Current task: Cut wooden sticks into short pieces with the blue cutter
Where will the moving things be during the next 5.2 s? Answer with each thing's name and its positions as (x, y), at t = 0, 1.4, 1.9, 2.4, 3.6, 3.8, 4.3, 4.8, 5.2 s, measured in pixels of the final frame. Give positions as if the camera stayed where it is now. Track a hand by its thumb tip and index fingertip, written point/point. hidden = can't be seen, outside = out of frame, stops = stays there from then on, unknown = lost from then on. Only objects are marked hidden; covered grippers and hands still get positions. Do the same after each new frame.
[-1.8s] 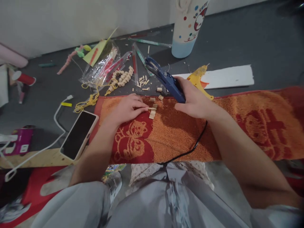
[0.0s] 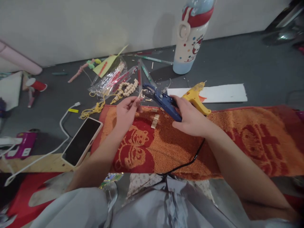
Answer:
blue cutter: (164, 102) (158, 109) (159, 109) (158, 109) (160, 101) (160, 102) (162, 100) (158, 110) (157, 109)
thin wooden stick: (140, 95) (143, 100) (142, 103) (141, 103) (139, 95) (138, 96) (144, 94) (139, 103) (140, 102)
left hand: (141, 99)/(143, 101) (144, 104)/(147, 108) (144, 105)/(148, 111) (143, 104)/(146, 111) (179, 113)/(172, 102) (178, 112)/(172, 104) (150, 103)/(146, 92) (138, 106)/(141, 109) (137, 106)/(140, 112)
right hand: (173, 122)/(168, 98) (170, 124)/(162, 107) (168, 123)/(162, 112) (167, 124)/(161, 114) (170, 118)/(163, 106) (169, 118)/(163, 107) (171, 116)/(170, 107) (171, 125)/(165, 112) (170, 124)/(166, 108)

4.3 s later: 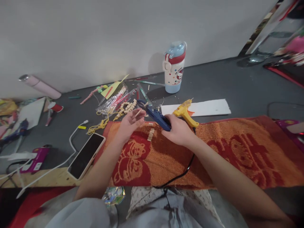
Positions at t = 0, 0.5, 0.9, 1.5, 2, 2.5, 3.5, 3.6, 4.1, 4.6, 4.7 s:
blue cutter: (156, 116) (152, 125) stops
thin wooden stick: (140, 113) (136, 119) (137, 119) (135, 123) (138, 121) (139, 120) (139, 120) (139, 121) (141, 119) (139, 122) (139, 122)
left hand: (144, 120)/(142, 111) (136, 122)/(138, 124) (135, 122)/(138, 127) (140, 125)/(138, 135) (139, 123)/(140, 130) (139, 124)/(140, 130) (138, 123)/(138, 131) (138, 123)/(139, 131) (138, 124)/(138, 129) (137, 125)/(139, 133) (138, 126)/(139, 133)
right hand: (163, 130)/(163, 122) (164, 137)/(159, 126) (163, 137)/(160, 123) (165, 138)/(159, 121) (164, 136)/(160, 123) (164, 137)/(161, 124) (163, 134)/(163, 130) (163, 135)/(163, 130) (163, 134)/(163, 130) (163, 137)/(158, 125) (163, 137)/(158, 124)

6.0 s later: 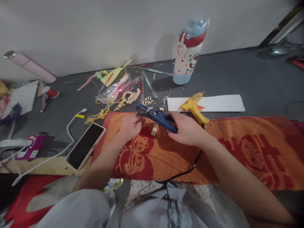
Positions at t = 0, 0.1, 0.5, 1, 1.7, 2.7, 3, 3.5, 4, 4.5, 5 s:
left hand: (141, 120)/(142, 126) (140, 122)/(143, 127) (140, 122)/(141, 128) (141, 121)/(141, 128) (144, 117)/(141, 126) (147, 116)/(148, 111) (148, 117)/(147, 114) (143, 115)/(142, 125) (145, 118)/(141, 127) (146, 118)/(146, 106) (147, 119)/(146, 110)

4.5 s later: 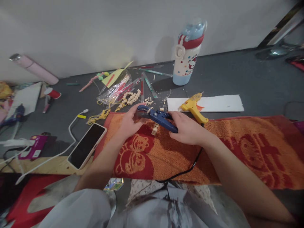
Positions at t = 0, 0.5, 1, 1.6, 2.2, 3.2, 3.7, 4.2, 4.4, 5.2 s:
left hand: (146, 118)/(147, 106) (147, 119)/(146, 110) (147, 119)/(146, 110) (146, 118)/(147, 112) (143, 119)/(144, 127) (144, 118)/(148, 119) (143, 119)/(149, 122) (145, 118)/(149, 124) (145, 118)/(149, 124) (143, 118)/(145, 125)
right hand: (171, 131)/(166, 116) (172, 134)/(165, 119) (172, 134)/(165, 120) (172, 132)/(165, 115) (170, 131)/(166, 113) (171, 131)/(167, 115) (171, 130)/(167, 116) (171, 129)/(168, 120) stops

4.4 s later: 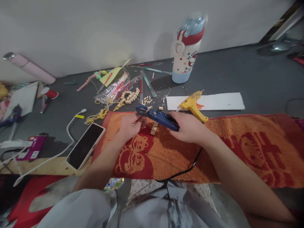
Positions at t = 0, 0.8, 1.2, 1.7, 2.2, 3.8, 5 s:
thin wooden stick: (145, 112) (144, 112) (143, 112) (143, 114) (144, 113) (145, 110) (142, 120)
left hand: (143, 117)/(148, 124) (141, 117)/(144, 125) (142, 116)/(145, 124) (146, 117)/(145, 107) (146, 116)/(146, 112) (98, 97)/(111, 115) unknown
right hand: (171, 129)/(167, 121) (169, 129)/(167, 121) (169, 130)/(165, 118) (171, 132)/(163, 115) (171, 132)/(164, 114) (170, 130)/(164, 110) (167, 133)/(161, 114)

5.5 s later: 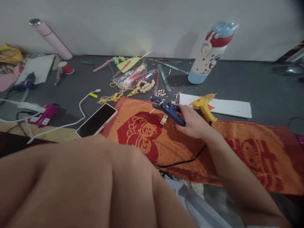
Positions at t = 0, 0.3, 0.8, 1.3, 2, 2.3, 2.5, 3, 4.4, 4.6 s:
blue cutter: (169, 110) (170, 108) (175, 103) (171, 108) (170, 106) (169, 105) (171, 106) (170, 106) (169, 107) (168, 108)
thin wooden stick: (154, 109) (157, 104) (163, 96) (162, 99) (160, 97) (160, 97) (160, 98) (160, 98) (159, 101) (157, 102)
right hand: (176, 125)/(174, 105) (177, 123)/(176, 104) (179, 121)/(178, 101) (179, 127)/(172, 105) (177, 123)/(175, 103) (176, 122)/(176, 101) (178, 123)/(175, 102) (178, 123)/(177, 102) (179, 120)/(182, 99) (178, 121)/(181, 100)

